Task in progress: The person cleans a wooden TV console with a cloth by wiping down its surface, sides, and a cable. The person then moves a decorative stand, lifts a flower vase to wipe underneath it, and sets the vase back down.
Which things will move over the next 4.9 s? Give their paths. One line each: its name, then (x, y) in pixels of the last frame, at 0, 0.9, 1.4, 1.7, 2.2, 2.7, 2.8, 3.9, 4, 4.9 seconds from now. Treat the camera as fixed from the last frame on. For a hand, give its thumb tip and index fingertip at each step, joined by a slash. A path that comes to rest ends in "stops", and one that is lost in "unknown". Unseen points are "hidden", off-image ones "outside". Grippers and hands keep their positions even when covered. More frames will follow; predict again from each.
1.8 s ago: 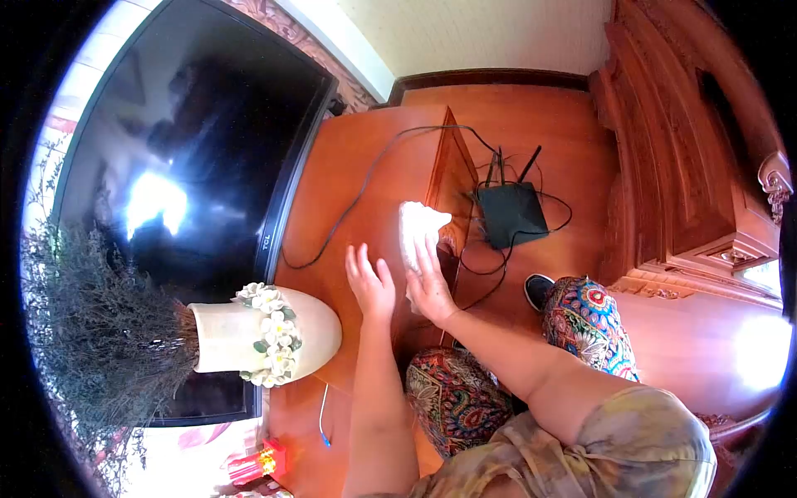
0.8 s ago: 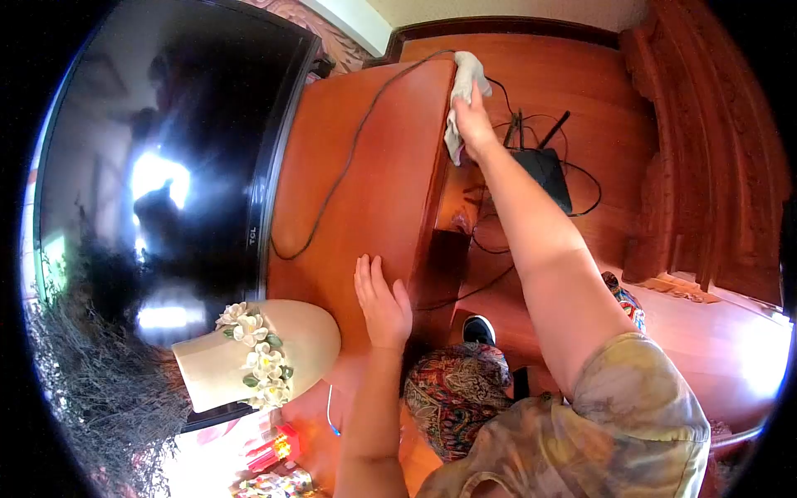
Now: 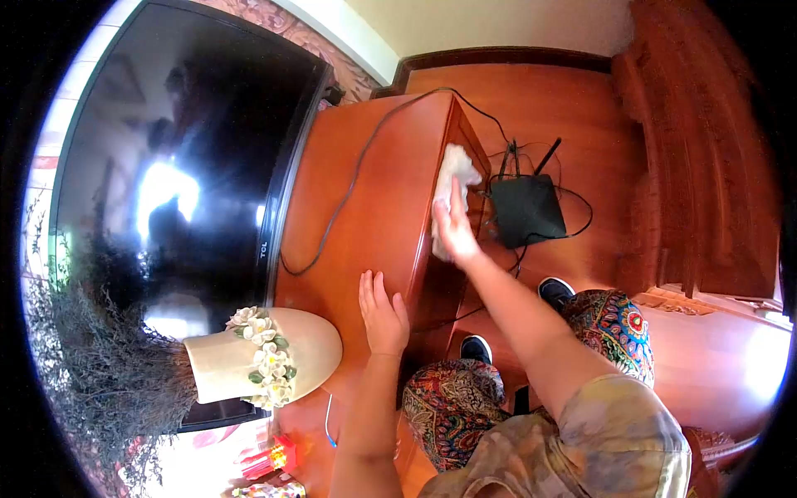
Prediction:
white cleaning cloth: (453, 182) (450, 236) (464, 177) (472, 140) (486, 162) (474, 162) (472, 161) (452, 172) (450, 190) (478, 208)
right hand: (436, 206)/(454, 180) (439, 257)/(451, 232) (455, 182)/(470, 166) (466, 136)/(475, 128) (486, 138)/(481, 143) (472, 142)/(467, 143) (471, 142)/(472, 141) (442, 186)/(460, 165) (440, 210)/(459, 184) (466, 226)/(482, 204)

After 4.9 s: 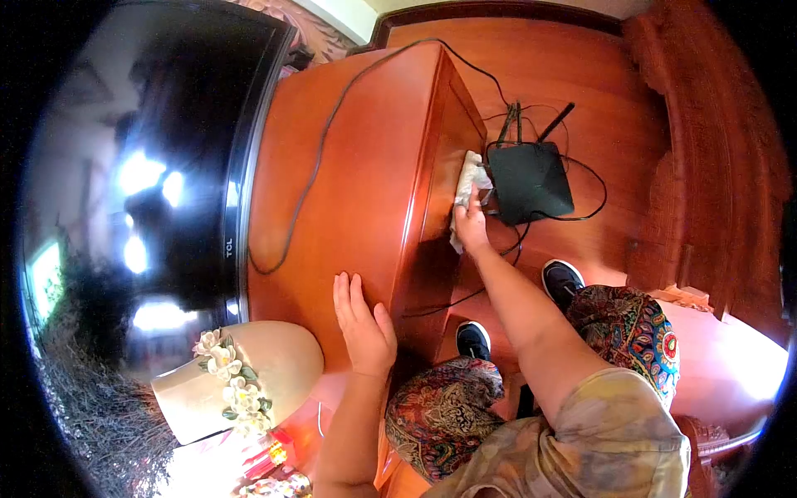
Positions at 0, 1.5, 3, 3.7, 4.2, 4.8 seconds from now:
white cleaning cloth: (471, 184) (440, 227) (497, 338) (477, 334) (472, 327) (479, 324)
left hand: (378, 305)/(354, 278) (370, 301)/(348, 276) (379, 311)/(348, 283) (212, 427)/(191, 436) (193, 406)/(173, 404) (185, 409)/(168, 405)
right hand: (457, 206)/(475, 178) (430, 251)/(444, 218) (512, 343)/(479, 294) (481, 334)/(447, 304) (479, 329)/(448, 303) (489, 331)/(464, 299)

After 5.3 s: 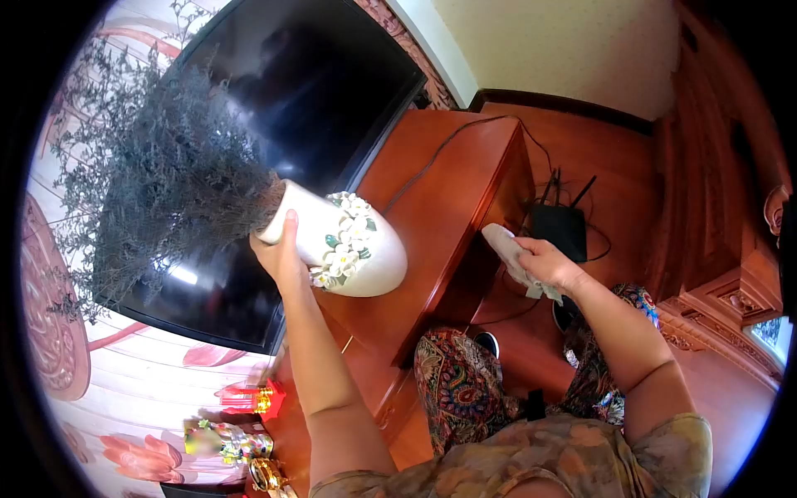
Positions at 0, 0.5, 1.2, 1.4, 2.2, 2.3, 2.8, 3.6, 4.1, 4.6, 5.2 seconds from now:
white cleaning cloth: (514, 256) (505, 284) (514, 285) (517, 285) (520, 287) (521, 286) (541, 278) (566, 282) hidden hidden (570, 284)
white floral vase with dried flowers: (339, 242) (413, 151) (450, 111) (449, 110) (447, 107) (447, 107) (439, 116) (435, 111) (443, 116) (448, 120) (427, 111)
left hand: (292, 213)/(265, 209) (367, 111)/(340, 107) (429, 70)/(386, 66) (427, 70)/(381, 68) (408, 86)/(356, 100) (402, 126)/(370, 138) (431, 176)/(481, 157) (429, 165)/(441, 132) unknown
right hand: (519, 257)/(507, 243) (519, 293)/(506, 282) (521, 308)/(518, 303) (523, 310)/(519, 305) (527, 306)/(520, 304) (528, 309)/(521, 304) (527, 305)/(528, 300) (517, 316)/(526, 304) (522, 327)/(526, 314) (526, 325)/(533, 312) (527, 312)/(529, 305)

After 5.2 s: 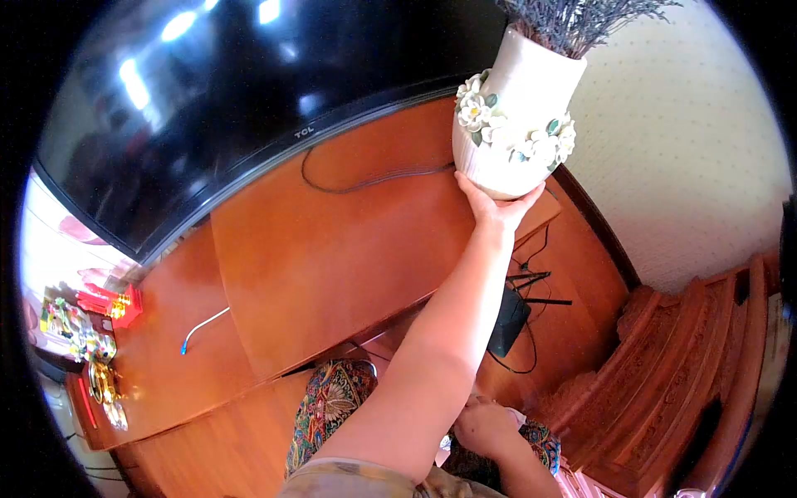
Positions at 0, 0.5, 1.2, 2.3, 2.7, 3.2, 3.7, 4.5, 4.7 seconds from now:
white cleaning cloth: (514, 418) (467, 401) (463, 401) (464, 400) (461, 402) (469, 407) (488, 401) (404, 458) (392, 457)
white floral vase with dried flowers: (518, 122) (528, 136) (526, 132) (507, 108) (513, 111) (520, 119) stops
left hand: (457, 168)/(497, 150) (468, 171)/(506, 163) (463, 158)/(503, 153) (455, 144)/(496, 147) (462, 146)/(494, 138) (392, 235)/(394, 233) (354, 405)/(360, 405) (398, 449)/(414, 437) (387, 448)/(398, 437)
right hand: (456, 419)/(459, 406) (469, 428)/(458, 406) (466, 427)/(461, 410) (465, 428)/(460, 410) (461, 431)/(453, 415) (473, 428)/(461, 411) (498, 404)/(491, 385) (443, 461)/(422, 450) (417, 457)/(402, 441)

